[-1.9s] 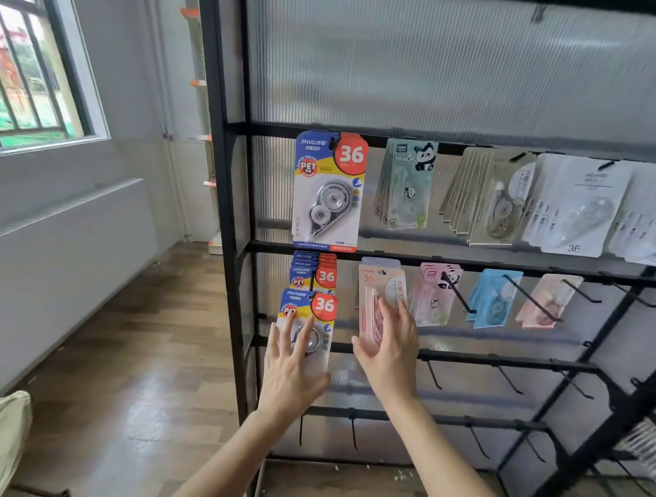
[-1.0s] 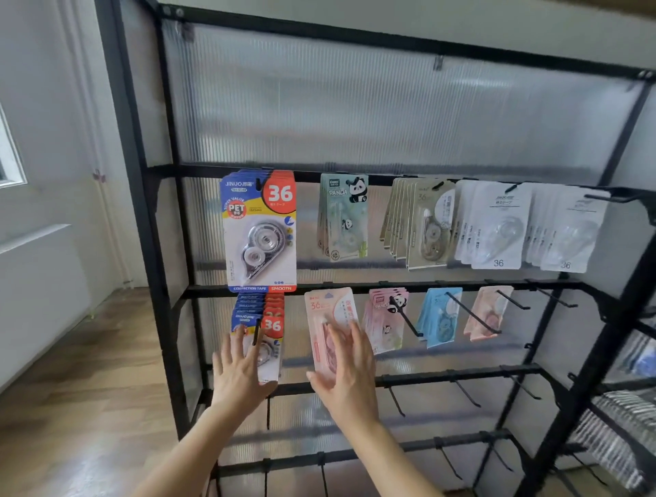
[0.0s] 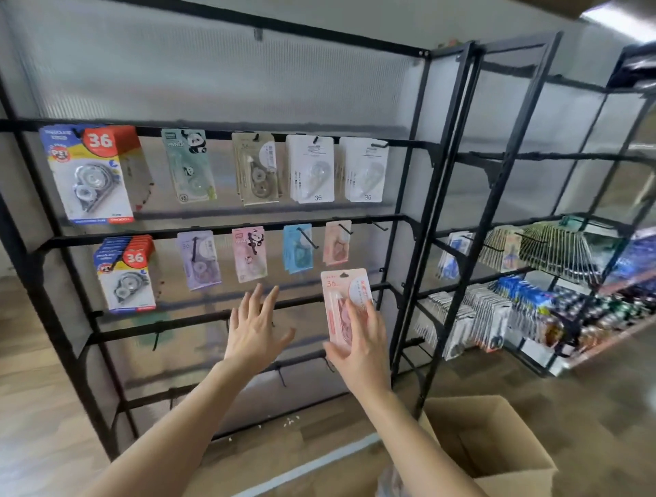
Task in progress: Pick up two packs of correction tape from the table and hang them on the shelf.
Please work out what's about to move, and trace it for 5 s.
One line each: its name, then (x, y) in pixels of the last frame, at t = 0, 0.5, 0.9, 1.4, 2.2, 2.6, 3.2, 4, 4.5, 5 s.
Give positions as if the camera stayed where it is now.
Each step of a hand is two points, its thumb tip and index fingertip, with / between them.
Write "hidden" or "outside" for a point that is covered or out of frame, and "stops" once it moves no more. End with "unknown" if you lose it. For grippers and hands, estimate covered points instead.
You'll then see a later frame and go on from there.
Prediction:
pink correction tape pack: (348, 309) (377, 283) (366, 268) (345, 261) (339, 263) (330, 258) (328, 254) (328, 254) hidden hidden
left hand: (294, 321)/(273, 279) (339, 282)/(321, 246) (338, 261)/(322, 232) (335, 242)/(320, 217) (331, 241)/(315, 218) (330, 241)/(314, 219) (329, 244)/(314, 220) outside unknown
right hand: (322, 347)/(347, 300) (364, 305)/(381, 269) (358, 281)/(372, 251) (347, 271)/(355, 244) (339, 276)/(348, 247) (334, 275)/(337, 246) (336, 273)/(339, 250) outside/(181, 460) outside unknown

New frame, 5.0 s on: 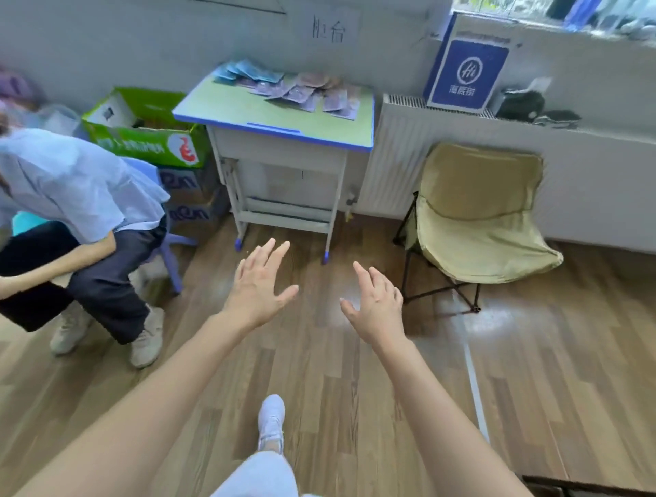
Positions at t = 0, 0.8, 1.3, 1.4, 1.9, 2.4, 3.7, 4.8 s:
purple correction tape pack: (280, 89) (280, 89) (280, 89) (280, 89) (284, 86) (283, 102) (303, 117) (443, 269)
purple correction tape pack: (299, 93) (299, 93) (299, 93) (299, 93) (300, 93) (307, 100) (328, 127) (404, 318)
left hand: (295, 281)/(285, 238) (269, 114)/(261, 90) (263, 74)/(259, 71) (267, 77)/(265, 70) (282, 77)/(285, 82) (283, 101)/(282, 99) (297, 119)/(306, 109) (413, 263)/(450, 268)
right hand: (342, 295)/(358, 259) (313, 120)/(325, 106) (297, 97)/(308, 88) (295, 94)/(305, 88) (287, 96)/(299, 91) (299, 100)/(307, 101) (309, 130)/(329, 121) (381, 295)/(414, 317)

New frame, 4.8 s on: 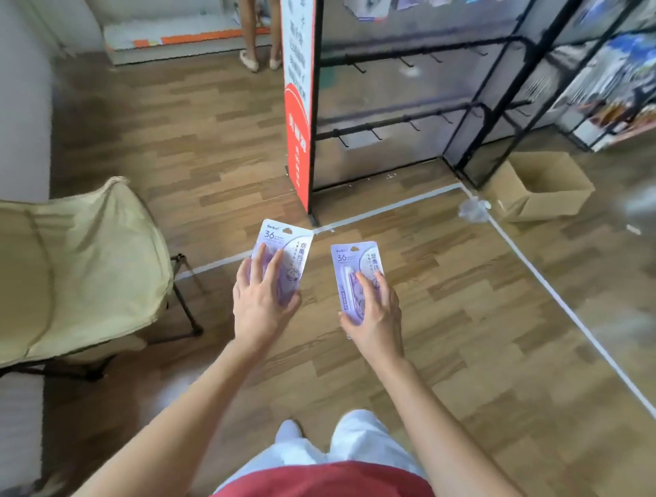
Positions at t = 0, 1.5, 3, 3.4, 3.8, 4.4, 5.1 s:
purple correction tape pack: (279, 262) outside outside outside outside outside outside
purple correction tape pack: (360, 284) outside outside outside outside outside outside
left hand: (297, 292)/(281, 255) (474, 4)/outside outside outside outside outside outside
right hand: (341, 317)/(355, 275) (507, 21)/outside (488, 0)/outside outside outside outside (443, 22)/outside

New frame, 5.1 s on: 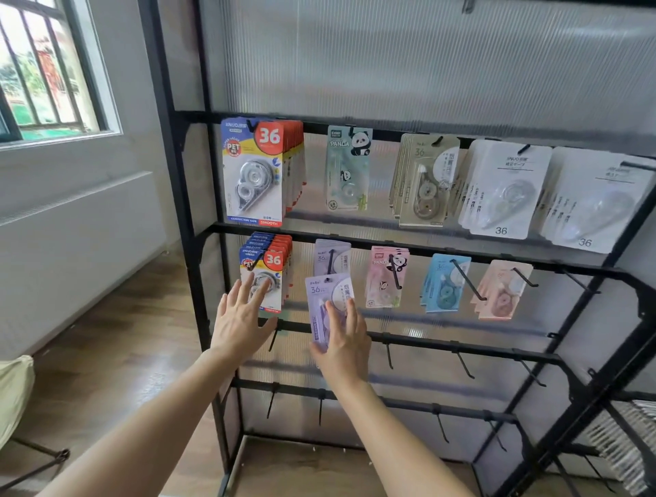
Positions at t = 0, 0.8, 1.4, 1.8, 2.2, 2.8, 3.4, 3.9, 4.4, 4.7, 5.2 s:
purple correction tape pack: (332, 312) (336, 279) stops
left hand: (278, 313)/(266, 272) (306, 289)/(300, 251) (298, 331)/(290, 293) (312, 418)/(296, 371) outside unknown
right hand: (306, 351)/(326, 307) (322, 299)/(333, 266) (336, 352)/(344, 311) (380, 440)/(382, 389) outside unknown

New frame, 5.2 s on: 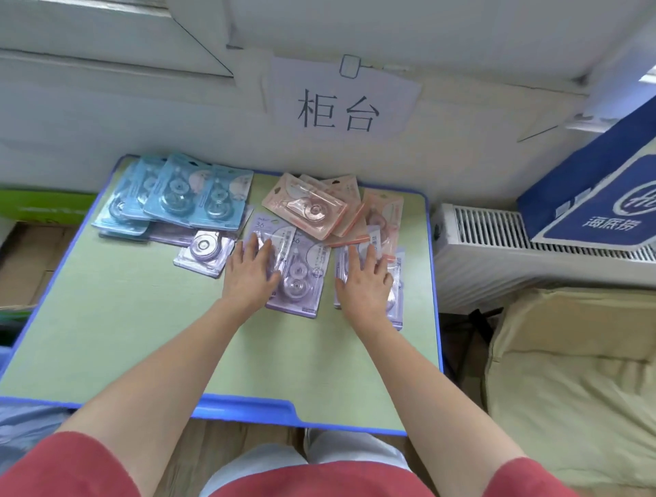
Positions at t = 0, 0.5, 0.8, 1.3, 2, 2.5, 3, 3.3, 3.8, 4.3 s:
purple correction tape pack: (266, 251) (262, 270) (257, 282) (240, 314) outside outside outside hidden hidden hidden
purple correction tape pack: (359, 264) (363, 278) (367, 286) (363, 327) outside outside hidden hidden hidden hidden
left hand: (276, 267)/(266, 235) (283, 288)/(263, 266) (276, 300)/(259, 282) (258, 328)/(248, 301) outside/(257, 493) outside outside unknown
right hand: (340, 274)/(356, 244) (338, 290)/(359, 260) (346, 297)/(361, 267) (335, 338)/(360, 307) outside outside unknown

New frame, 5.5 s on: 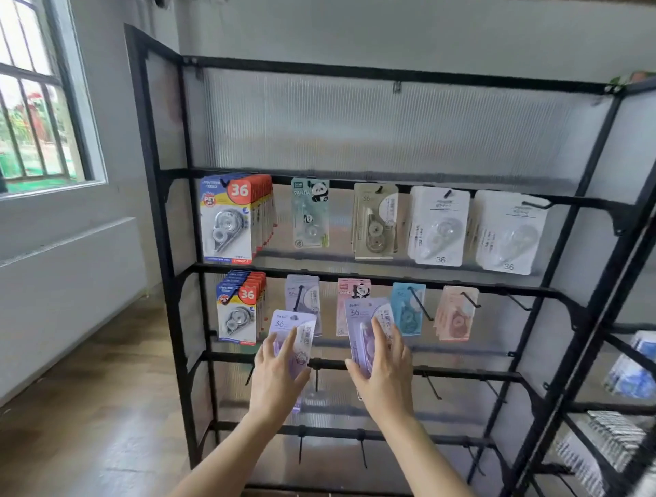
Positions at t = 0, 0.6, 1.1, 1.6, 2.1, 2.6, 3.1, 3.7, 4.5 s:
purple correction tape pack: (289, 346) (291, 323) (296, 302) (299, 307) (295, 300) (295, 300) hidden hidden hidden
purple correction tape pack: (371, 337) (354, 325) (346, 300) (346, 300) (309, 337) (299, 337) (302, 313) stops
left hand: (309, 364)/(290, 320) (308, 345)/(298, 309) (313, 313)/(306, 294) (302, 321)/(296, 293) (270, 340)/(255, 299) (269, 335)/(253, 297) (276, 323)/(267, 295) (272, 353)/(262, 317) outside
right hand: (343, 367)/(372, 322) (331, 352)/(354, 313) (325, 324)/(345, 291) (324, 322)/(345, 290) (285, 373)/(303, 333) (272, 377)/(297, 335) (281, 349)/(301, 308) (295, 359)/(307, 323) outside

